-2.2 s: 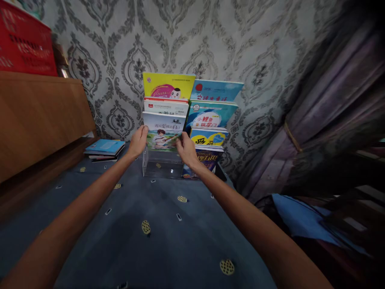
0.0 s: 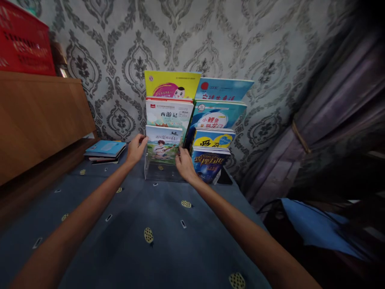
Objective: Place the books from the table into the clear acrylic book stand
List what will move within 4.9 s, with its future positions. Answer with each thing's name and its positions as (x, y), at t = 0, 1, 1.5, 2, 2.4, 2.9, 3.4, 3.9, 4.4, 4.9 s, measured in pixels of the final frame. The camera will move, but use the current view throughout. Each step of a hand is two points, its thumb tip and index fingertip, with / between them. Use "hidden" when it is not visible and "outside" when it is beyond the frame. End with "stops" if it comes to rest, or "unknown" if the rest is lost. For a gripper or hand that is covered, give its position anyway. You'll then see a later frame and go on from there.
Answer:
light blue paperback with girl in hat on cover: (106, 148) (106, 148) (106, 148) (106, 148) (106, 148) (103, 152) (108, 192) (118, 209) (123, 211) (133, 216)
left hand: (147, 138)/(147, 141) (146, 142)/(146, 145) (142, 152)/(142, 151) (122, 155)/(115, 149) (119, 160)/(113, 150) (106, 165)/(109, 162) (109, 218)/(120, 209) (126, 207)/(131, 197) (115, 192)/(119, 184) (118, 195)/(121, 186)
right hand: (178, 155)/(175, 146) (174, 165)/(171, 158) unknown

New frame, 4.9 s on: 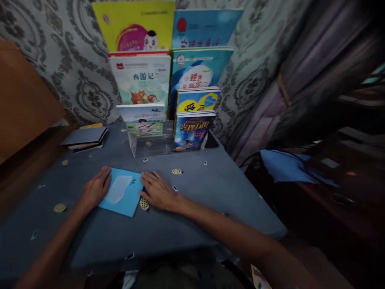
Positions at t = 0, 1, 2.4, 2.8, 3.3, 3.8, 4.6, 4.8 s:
light blue paperback with girl in hat on cover: (122, 191) (155, 228) (135, 199) (153, 189) (157, 185) (161, 181) (176, 185) (177, 184)
left hand: (109, 177)/(111, 169) (148, 216)/(153, 196) (130, 176)/(135, 168) (46, 193)/(30, 206) (145, 169)/(148, 162) (148, 165)/(151, 159) (166, 182)/(171, 175) (174, 204)/(182, 196)
right hand: (138, 193)/(138, 180) (179, 247)/(169, 227) (164, 183)/(169, 188) (166, 180)/(177, 184) (172, 168)/(175, 173) (168, 167)/(160, 160) unknown

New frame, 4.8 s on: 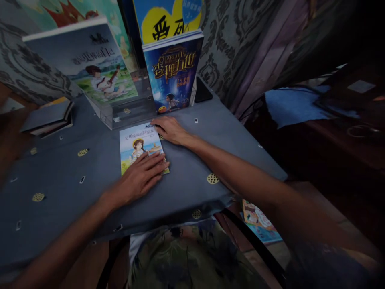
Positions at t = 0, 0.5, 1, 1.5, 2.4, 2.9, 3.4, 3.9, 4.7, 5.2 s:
light blue paperback with girl in hat on cover: (142, 150) (126, 153) (126, 152) (127, 150) (129, 157) (133, 157) (129, 154) (129, 155) (126, 160) (130, 156)
left hand: (159, 173)/(169, 164) (146, 176)/(141, 181) (150, 149)/(146, 146) (148, 145)/(146, 148) (128, 149)/(130, 142) (126, 151)/(125, 147) (146, 185)/(148, 167) (138, 180)/(146, 173) (129, 167)/(130, 154) (126, 162)/(122, 148)
right hand: (154, 127)/(150, 126) (154, 131)/(151, 132) (158, 130)/(152, 132) (160, 126)/(153, 127) (155, 139)/(153, 141) (149, 134)/(145, 133) (150, 134)/(145, 132) (147, 148)/(140, 147) (143, 189)/(142, 186) (128, 166)/(129, 155)

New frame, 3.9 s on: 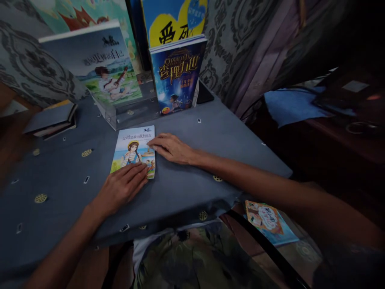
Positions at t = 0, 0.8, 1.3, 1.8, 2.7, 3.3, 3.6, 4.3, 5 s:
light blue paperback with girl in hat on cover: (134, 153) (131, 160) (134, 156) (136, 155) (133, 158) (127, 158) (125, 155) (123, 152) (102, 88)
left hand: (144, 179)/(152, 171) (133, 166)/(134, 153) (130, 162)/(126, 148) (132, 161)/(127, 150) (120, 140)/(118, 137) (108, 136)/(111, 141) (100, 134)/(106, 139) (97, 132)/(100, 131) (61, 65)/(71, 66)
right hand: (152, 147)/(145, 146) (149, 187)/(148, 184) (133, 165)/(134, 154) (139, 146)/(144, 133) (136, 158)/(144, 141) (137, 152)/(141, 137) (142, 148)/(140, 133) (134, 145)/(138, 145) (119, 81)/(124, 83)

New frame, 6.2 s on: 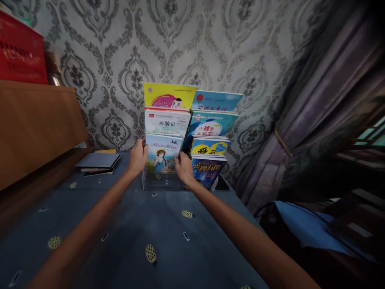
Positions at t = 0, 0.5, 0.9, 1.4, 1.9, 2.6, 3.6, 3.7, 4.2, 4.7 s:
plain gray notebook: (97, 161) (97, 161) (97, 161) (97, 161) (97, 161) (97, 160) (92, 172) (92, 178) (105, 204) (119, 217)
left hand: (146, 146)/(147, 144) (146, 145)/(148, 146) (146, 145)/(147, 147) (145, 148)/(148, 149) (145, 154)/(146, 151) (110, 171)/(108, 163) (102, 180)/(103, 181) (102, 186)/(103, 188) (106, 207)/(106, 200) (114, 211)/(112, 202)
right hand: (176, 158)/(174, 157) (177, 157)/(174, 153) (176, 158)/(173, 154) (176, 161)/(173, 156) (174, 163)/(172, 154) (168, 209)/(163, 195) (166, 214)/(157, 211) stops

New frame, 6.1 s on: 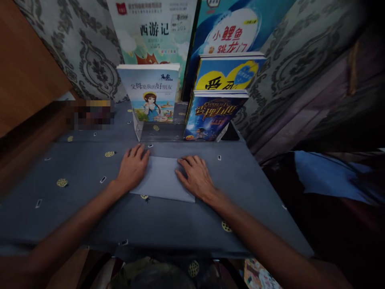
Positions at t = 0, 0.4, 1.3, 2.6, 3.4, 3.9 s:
left hand: (148, 162)/(153, 155) (162, 197)/(161, 174) (149, 167)/(151, 161) (173, 219)/(188, 207) (136, 218)/(152, 206) (137, 217)/(148, 209)
right hand: (177, 170)/(177, 161) (177, 170)/(176, 162) (152, 165)/(148, 155) (169, 160)/(166, 150) (142, 193)/(134, 182) (155, 165)/(157, 151)

